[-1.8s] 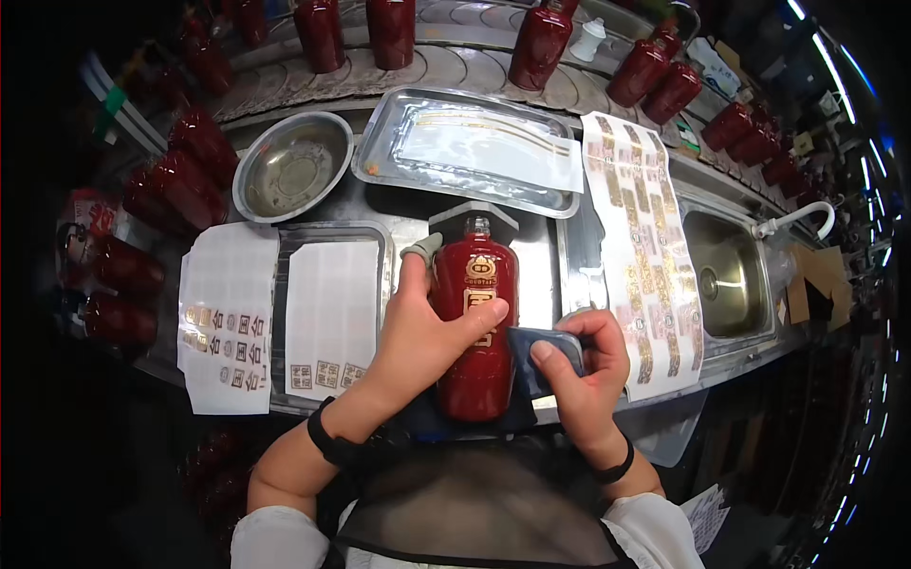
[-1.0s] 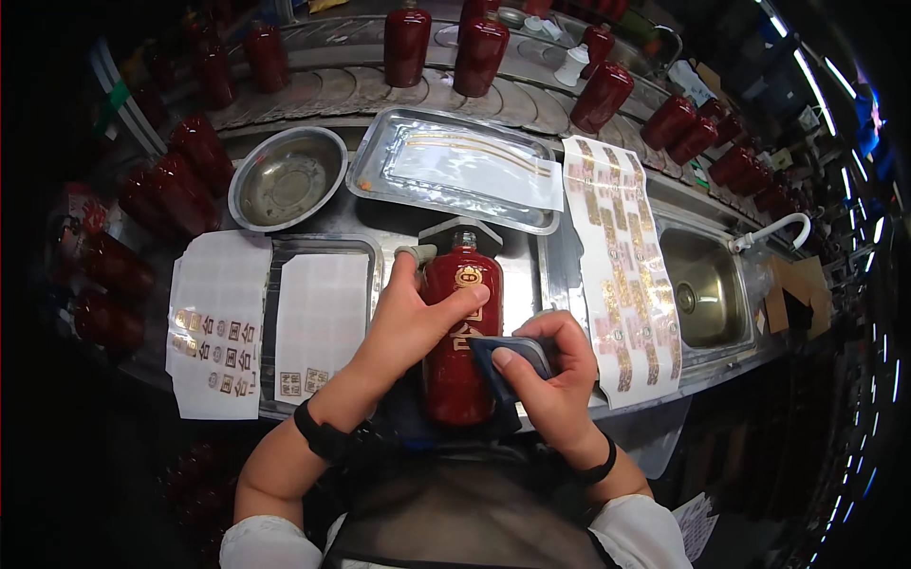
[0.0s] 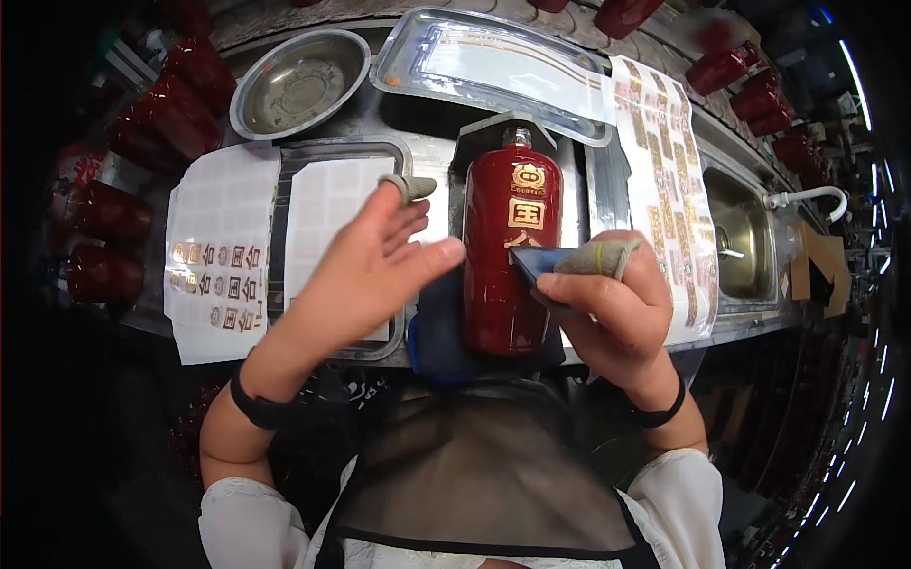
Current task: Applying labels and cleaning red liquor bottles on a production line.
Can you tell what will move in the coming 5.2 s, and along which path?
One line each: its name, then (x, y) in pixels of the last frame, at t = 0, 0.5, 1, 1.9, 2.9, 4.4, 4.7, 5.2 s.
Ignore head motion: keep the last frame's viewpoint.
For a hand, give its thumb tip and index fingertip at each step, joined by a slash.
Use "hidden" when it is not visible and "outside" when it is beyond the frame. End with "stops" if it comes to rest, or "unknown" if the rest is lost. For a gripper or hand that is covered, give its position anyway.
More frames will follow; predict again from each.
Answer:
dark blue scraper: (542, 270) (577, 250) (630, 141) (698, 204) (700, 333) (721, 267) (755, 256) (778, 224)
gold band decal with green emblem: hidden hidden hidden hidden (676, 263) (707, 245) (747, 249) (756, 206)
left hand: (451, 244)/(431, 186) (503, 247)/(467, 186) (483, 239)/(459, 186) (457, 248)/(439, 196) (440, 235)/(432, 202) (402, 210)/(387, 180) (399, 153)/(387, 110) (533, 209)/(537, 152)
right hand: (555, 297)/(552, 279) (573, 233)/(592, 221) (616, 94)/(626, 111) (686, 156)/(686, 163) (696, 297)/(700, 295) (722, 256)/(727, 252) (762, 239)/(759, 231) (777, 190)/(772, 178)

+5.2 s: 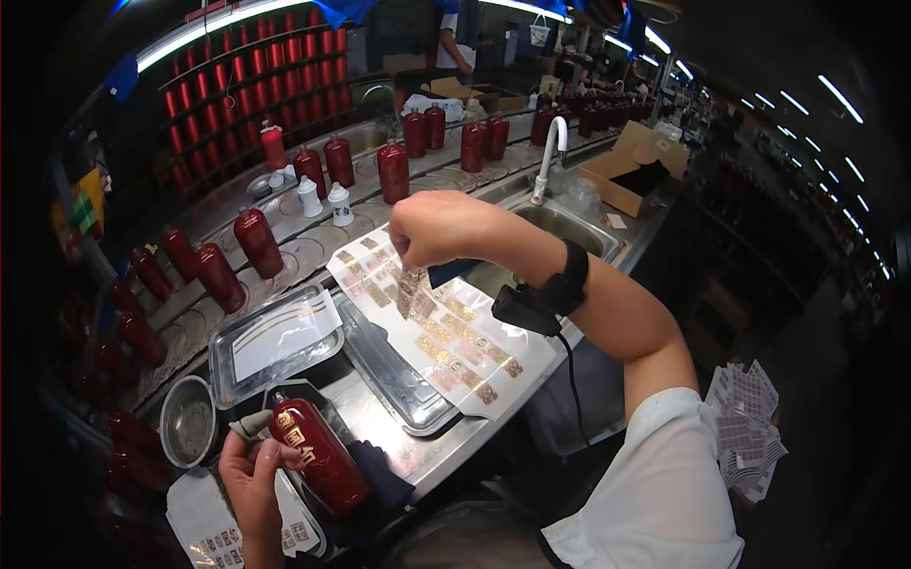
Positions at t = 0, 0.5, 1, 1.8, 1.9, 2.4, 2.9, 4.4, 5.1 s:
dark blue scraper: (450, 270) (422, 329) (418, 396) (416, 449) (417, 447) hidden hidden hidden hidden
gold band decal with green emblem: (411, 292) (333, 375) (344, 488) (349, 468) stops
left hand: (274, 441)/(265, 413) (345, 414)/(322, 350) (293, 514)/(278, 483) (295, 492)/(277, 468) (292, 490)/(273, 466) (341, 495)/(288, 448) (318, 478)/(289, 445) (319, 474)/(293, 443) (318, 472)/(297, 444)
right hand: (417, 260)/(413, 254) (335, 341)/(340, 321) (369, 461)/(376, 460) (368, 436)/(371, 434) (370, 433)/(372, 430) (352, 473)/(352, 430) (347, 456)/(349, 431) stops

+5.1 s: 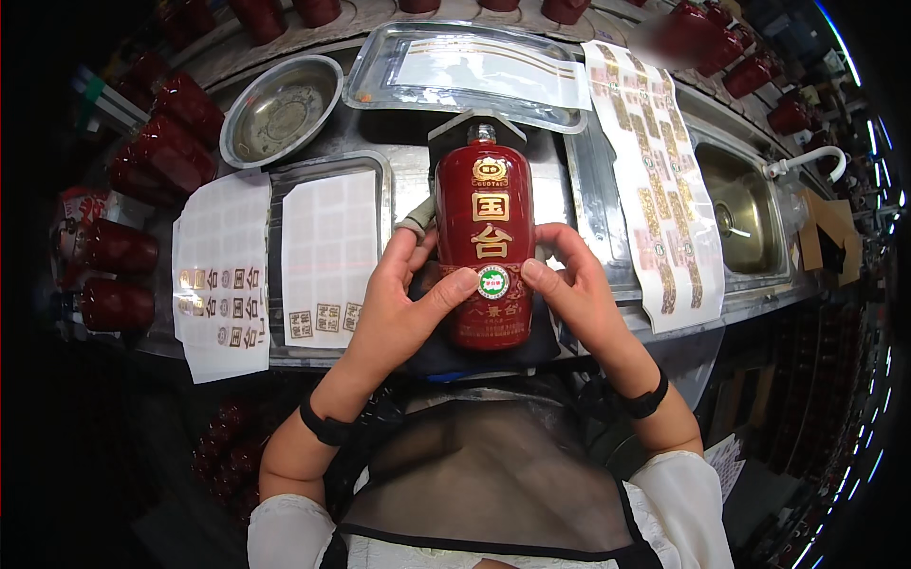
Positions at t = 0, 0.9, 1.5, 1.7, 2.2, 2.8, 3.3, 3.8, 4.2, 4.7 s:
dark blue scraper: hidden hidden hidden hidden hidden hidden hidden (603, 268) (535, 272) (519, 359)
left hand: (474, 275)/(445, 209) (484, 280)/(449, 210) (487, 288)/(450, 211) (491, 292)/(451, 212) (479, 321)/(438, 221) (482, 324)/(447, 227) (484, 296)/(440, 209) (478, 317)/(434, 215) (475, 322)/(434, 225) (476, 312)/(445, 226)
right hand: (522, 266)/(525, 238) (516, 276)/(524, 237) (516, 281)/(523, 239) (512, 286)/(524, 234) (514, 315)/(531, 254) (517, 313)/(531, 254) (522, 282)/(531, 243) (611, 223)/(598, 218) (527, 272)/(529, 239) (534, 380)/(519, 368)

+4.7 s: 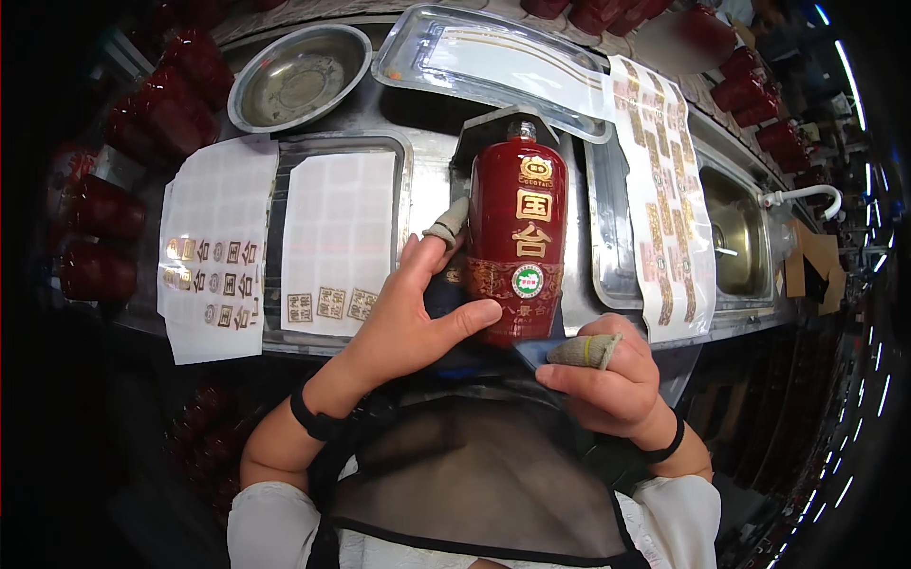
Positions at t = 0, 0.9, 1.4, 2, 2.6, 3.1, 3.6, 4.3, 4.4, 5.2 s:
red liquor bottle with gold characters: (517, 238) (509, 233) (500, 234) (480, 229) (487, 226) (497, 228) (489, 225) (491, 227) (491, 229) (503, 236)
dark blue scraper: (541, 356) (531, 328) (561, 311) (571, 292) (500, 381) (559, 355) (560, 351) (553, 343) (570, 353) (593, 379)
gold band decal with green emblem: (527, 283) (515, 276) (500, 278) (468, 271) (470, 247) (479, 254) (474, 253) (470, 253) (473, 256) (503, 273)
left hand: (499, 306)/(467, 215) (486, 302)/(453, 213) (491, 291)/(451, 208) (468, 368)/(434, 231) (466, 335)/(440, 200) (478, 357)/(439, 203) (463, 353)/(432, 204) (465, 355)/(437, 208) (467, 356)/(440, 211) (487, 342)/(474, 223)
right hand: (552, 378)/(544, 365) (538, 356)/(533, 343) (554, 301)/(573, 284) (565, 285)/(578, 265) (500, 362)/(472, 298) (544, 297)/(521, 282) (533, 293)/(526, 289) (534, 278)/(529, 275) (578, 294)/(579, 254) (573, 328)/(556, 313)

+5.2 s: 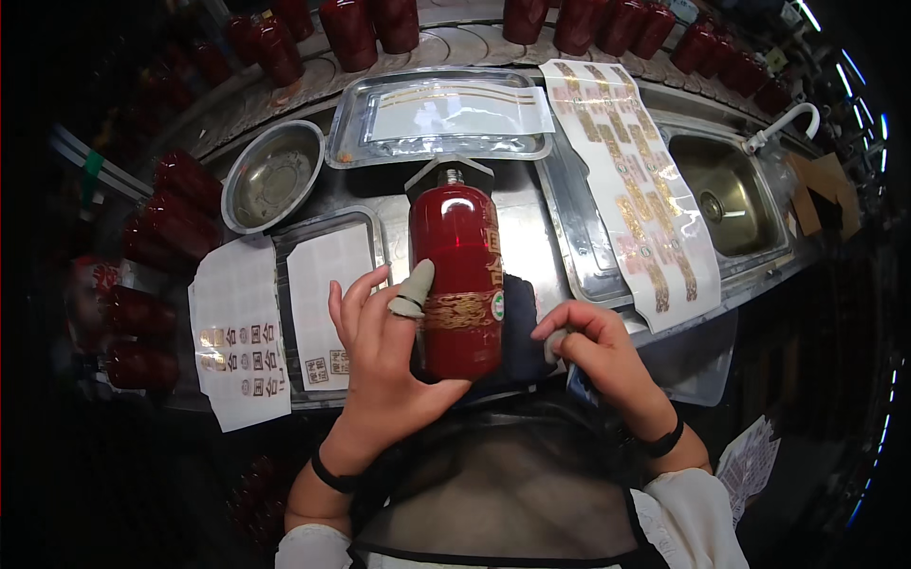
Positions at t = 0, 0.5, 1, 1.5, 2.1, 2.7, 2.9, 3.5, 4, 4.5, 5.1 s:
red liquor bottle with gold characters: (457, 277) (466, 276) (467, 275) (467, 276) (466, 274) (465, 270) (465, 274) (470, 272) (481, 269) (471, 274) (468, 278)
dark blue scraper: (582, 387) hidden hidden hidden (567, 328) (480, 355) (492, 333) (496, 355) (495, 272) (505, 324) (548, 336)
gold band decal with green emblem: (464, 309) (479, 311) (480, 311) (481, 312) (481, 311) (484, 310) (473, 311) (486, 310) (498, 308) (482, 314) (472, 312)
left hand: (469, 371)/(424, 273) (464, 314)/(435, 260) (465, 309)/(433, 255) (465, 309)/(433, 254) (459, 308)/(428, 252) (460, 310)/(435, 255) (458, 314)/(441, 261) (456, 320)/(441, 266) (463, 321)/(435, 258) (488, 375)/(458, 301) (498, 369)/(482, 294)
right hand: (552, 343)/(532, 333) (535, 351)/(509, 306) (534, 347)/(500, 307) (535, 350)/(499, 309) (566, 290)/(557, 263) (488, 357)/(471, 331) (497, 352)/(472, 320) (495, 364)/(472, 336) (487, 271)/(473, 244) (516, 342)/(491, 321) (532, 340)/(536, 327)

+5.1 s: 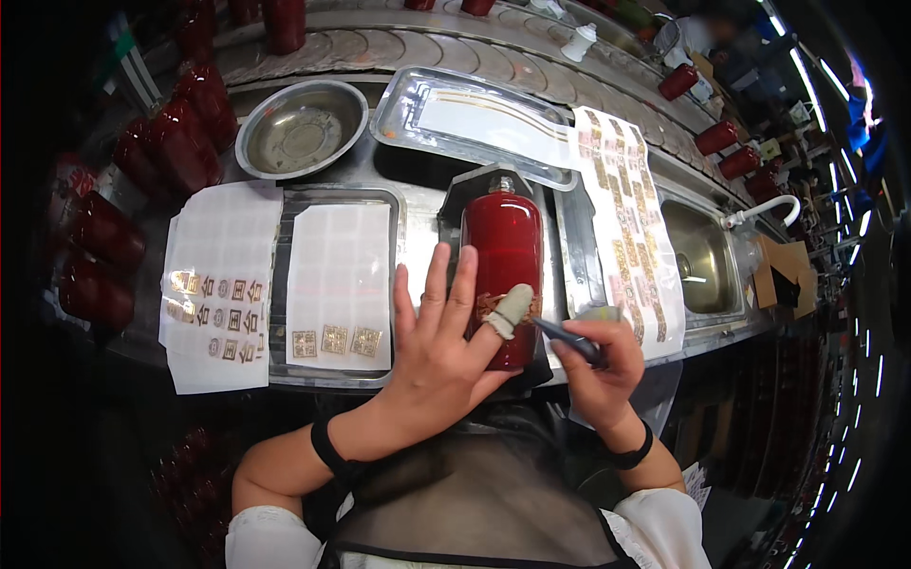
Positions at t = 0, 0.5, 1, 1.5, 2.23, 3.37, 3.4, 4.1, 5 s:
dark blue scraper: (569, 340) (543, 361) (575, 297) (549, 331) (561, 304) hidden hidden hidden (587, 349)
left hand: (508, 367)/(517, 293) (473, 362)/(483, 296) (454, 364)/(456, 296) (500, 366)/(524, 280) (494, 364)/(489, 267) (477, 300)/(441, 253) (481, 302)/(443, 252) (491, 308)/(436, 242) (464, 276)/(460, 239)
right hand: (551, 342)/(564, 329) (538, 362)/(548, 347) (563, 290)/(577, 276) (542, 319)/(550, 302) (560, 292)/(565, 277) (519, 297)/(534, 285) (513, 299)/(534, 283) (524, 300)/(529, 283) (581, 289)/(564, 284)

